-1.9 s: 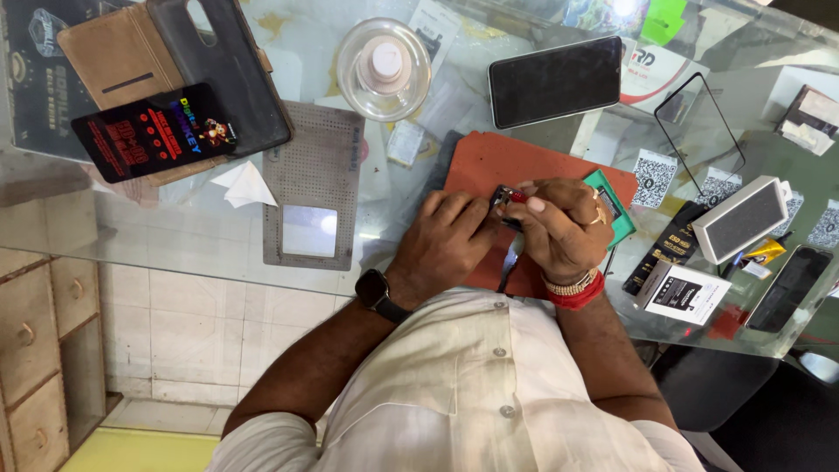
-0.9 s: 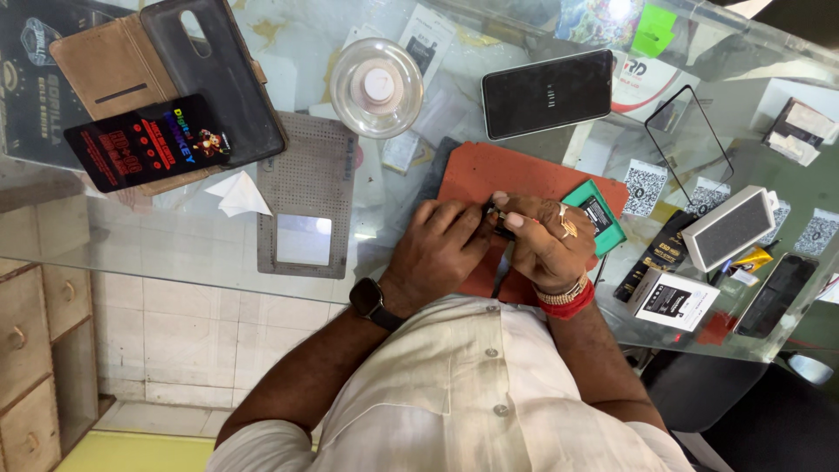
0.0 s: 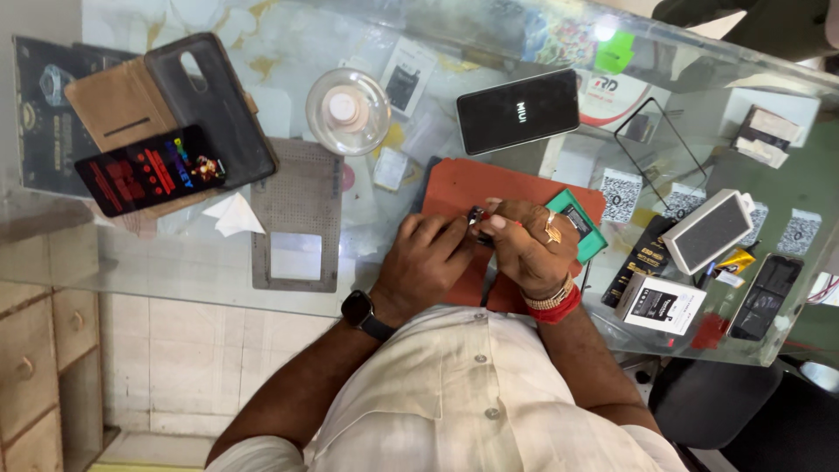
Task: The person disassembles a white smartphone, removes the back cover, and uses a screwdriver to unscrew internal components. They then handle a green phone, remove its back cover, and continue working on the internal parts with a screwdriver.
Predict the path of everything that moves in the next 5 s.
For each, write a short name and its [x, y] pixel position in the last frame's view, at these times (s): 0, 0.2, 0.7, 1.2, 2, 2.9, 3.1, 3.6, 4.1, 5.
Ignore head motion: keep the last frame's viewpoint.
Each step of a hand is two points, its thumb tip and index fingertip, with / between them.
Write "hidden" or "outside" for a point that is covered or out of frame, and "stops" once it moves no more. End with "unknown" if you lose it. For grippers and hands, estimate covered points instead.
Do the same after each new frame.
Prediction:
green and navy feature phone: [476, 226] [477, 226] [479, 225] [480, 227] [480, 231] [522, 251] [523, 247] [466, 210] [476, 218] [472, 225]
red precision screwdriver: [486, 218] [487, 221] [485, 223] [484, 221] [481, 223] [629, 268] [622, 276] [583, 262] [577, 261] [540, 268]
left hand: [465, 253]/[469, 236] [467, 253]/[468, 237] [469, 253]/[472, 237] [469, 259]/[470, 242] [471, 255]/[473, 241] [501, 241]/[508, 233] [503, 251]/[504, 244] [480, 208]/[458, 194] [479, 214]/[467, 164] [471, 224]/[457, 181]
right hand: [489, 216]/[494, 214] [497, 216]/[491, 216] [484, 226]/[494, 217] [490, 219]/[493, 216] [491, 219]/[486, 216] [620, 264]/[667, 256] [621, 273]/[668, 266] [580, 258]/[623, 246] [573, 258]/[615, 248] [539, 262]/[562, 260]

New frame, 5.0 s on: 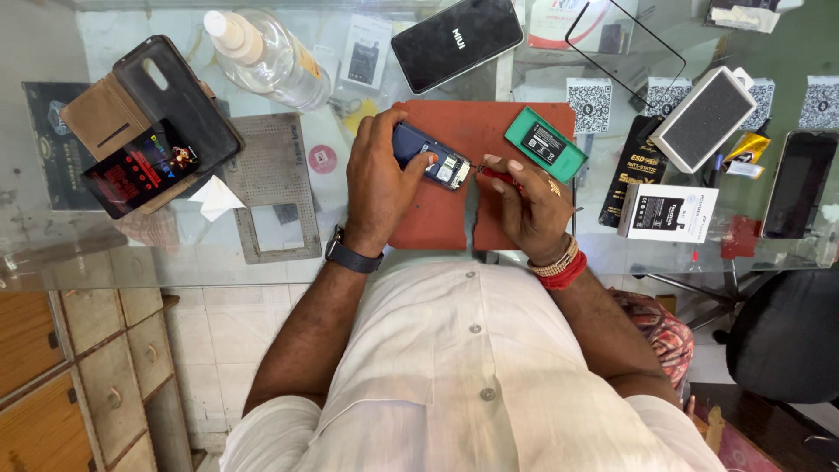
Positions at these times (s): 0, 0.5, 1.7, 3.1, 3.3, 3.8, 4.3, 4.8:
red precision screwdriver: [498, 176] [489, 162] [483, 161] [485, 161] [486, 165] [489, 164] [486, 162] [499, 159]
right hand: [501, 174]/[511, 156] [483, 163]/[490, 143] [470, 166]/[482, 149] [493, 165]/[488, 148] [484, 169]/[482, 152] [504, 159]/[491, 142] [489, 163]/[482, 148] [491, 168]/[491, 153]

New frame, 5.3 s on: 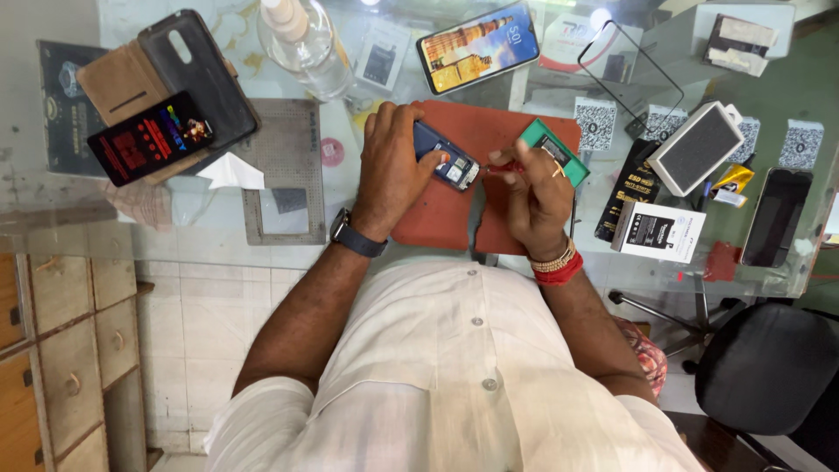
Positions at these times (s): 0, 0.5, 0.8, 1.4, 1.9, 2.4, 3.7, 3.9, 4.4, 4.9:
green and navy feature phone: [444, 156] [443, 156] [443, 156] [446, 157] [466, 171] stops
red precision screwdriver: [505, 168] [499, 168] [501, 173] [517, 169] [521, 168] [511, 166] [499, 158] [493, 156] [503, 151] [493, 154]
left hand: [441, 159]/[420, 114] [442, 159]/[419, 114] [442, 159]/[420, 113] [444, 162]/[423, 112] [465, 172]/[461, 122] [467, 168]/[462, 124] [461, 163]/[455, 101] [467, 163]/[436, 79] [469, 165]/[432, 74] [466, 163]/[439, 77]
right hand: [508, 170]/[515, 144] [497, 170]/[502, 147] [492, 173]/[506, 152] [518, 174]/[542, 145] [520, 172]/[548, 144] [504, 167]/[524, 140] [484, 159]/[493, 140] [494, 160]/[489, 147] [502, 155]/[497, 142] [488, 167]/[494, 142]

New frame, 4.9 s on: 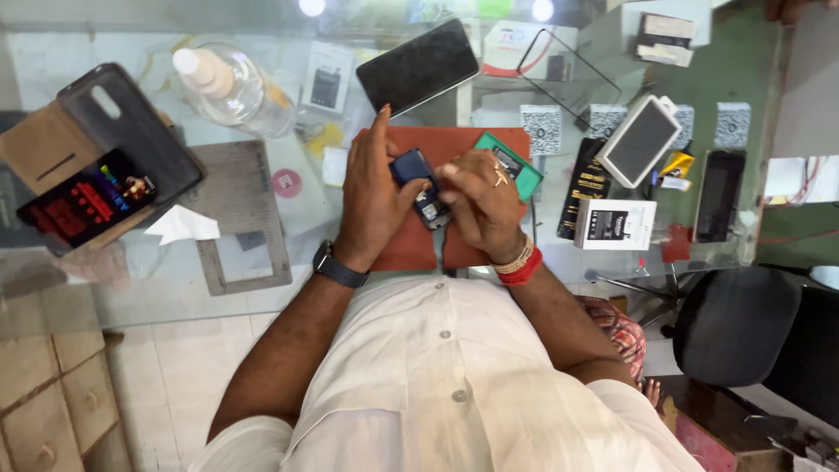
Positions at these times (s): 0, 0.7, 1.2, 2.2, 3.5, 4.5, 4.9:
green and navy feature phone: [421, 189] [429, 194] [428, 197] [422, 193] [454, 224] stops
red precision screwdriver: [447, 178] hidden hidden [464, 176] [495, 188] [479, 188] [474, 187]
left hand: [424, 184]/[384, 106] [421, 183]/[398, 114] [417, 187]/[392, 116] [422, 185]/[394, 118] [451, 220]/[450, 164] [444, 209]/[429, 156] [383, 226]/[382, 212]
right hand: [444, 190]/[446, 169] [440, 199]/[445, 173] [444, 196]/[440, 168] [444, 192]/[452, 165] [487, 191]/[512, 166] [457, 197]/[466, 183] [463, 192]/[472, 174]

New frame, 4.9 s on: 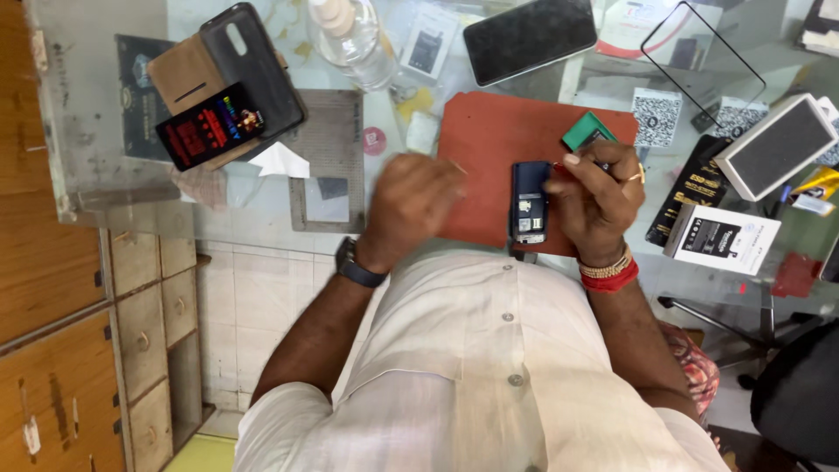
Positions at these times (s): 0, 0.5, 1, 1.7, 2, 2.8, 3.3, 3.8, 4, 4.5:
red precision screwdriver: [566, 165] [564, 163] [575, 167] [586, 165] [580, 167] [579, 167] [579, 158] [591, 163] [609, 160] [711, 164]
left hand: [461, 192]/[464, 178] [509, 245]/[522, 230] [509, 238]/[525, 223] [512, 238]/[526, 225] [514, 244]/[528, 225] [512, 248]/[524, 226] [513, 241]/[525, 221] [512, 240]/[523, 224] [512, 244]/[524, 223] [456, 192]/[456, 175]
right hand: [553, 169]/[569, 150] [581, 161]/[564, 140] [555, 176]/[580, 143] [572, 167]/[575, 148] [548, 177]/[565, 144] [570, 173]/[589, 132] [562, 169]/[581, 138] [583, 168]/[618, 129] [602, 164]/[650, 128] [695, 160]/[774, 149]

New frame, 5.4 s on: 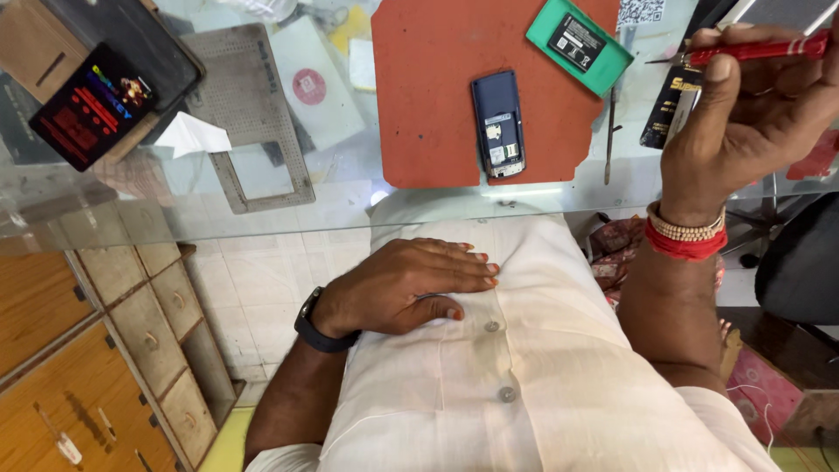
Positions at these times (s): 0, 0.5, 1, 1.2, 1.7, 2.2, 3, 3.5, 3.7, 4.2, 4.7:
green and navy feature phone: [498, 125] [498, 125] [498, 125] [498, 125] [498, 125] [498, 125] [498, 122] [493, 106] [481, 116] [500, 101] [508, 87]
red precision screwdriver: [747, 52] [722, 63] [727, 87] [743, 80] [786, 46] [696, 5] [638, 34] stops
left hand: [465, 319]/[493, 283] [508, 214]/[504, 215] [512, 208]/[506, 211] [512, 207]/[506, 209] [468, 155]/[470, 152] [455, 161]/[466, 151] [391, 142]/[387, 124] [399, 139]/[408, 126] [451, 139]/[458, 129] [433, 125]/[427, 103] [446, 140]/[446, 115]
right hand: [713, 70]/[827, 32] [702, 68]/[822, 31] [710, 92]/[823, 56] [726, 83]/outside [757, 60]/outside [670, 34]/outside [481, 160]/[525, 95] [497, 139]/[504, 97] [478, 152]/[482, 100] [502, 131]/[507, 101] [515, 114]/[523, 90]

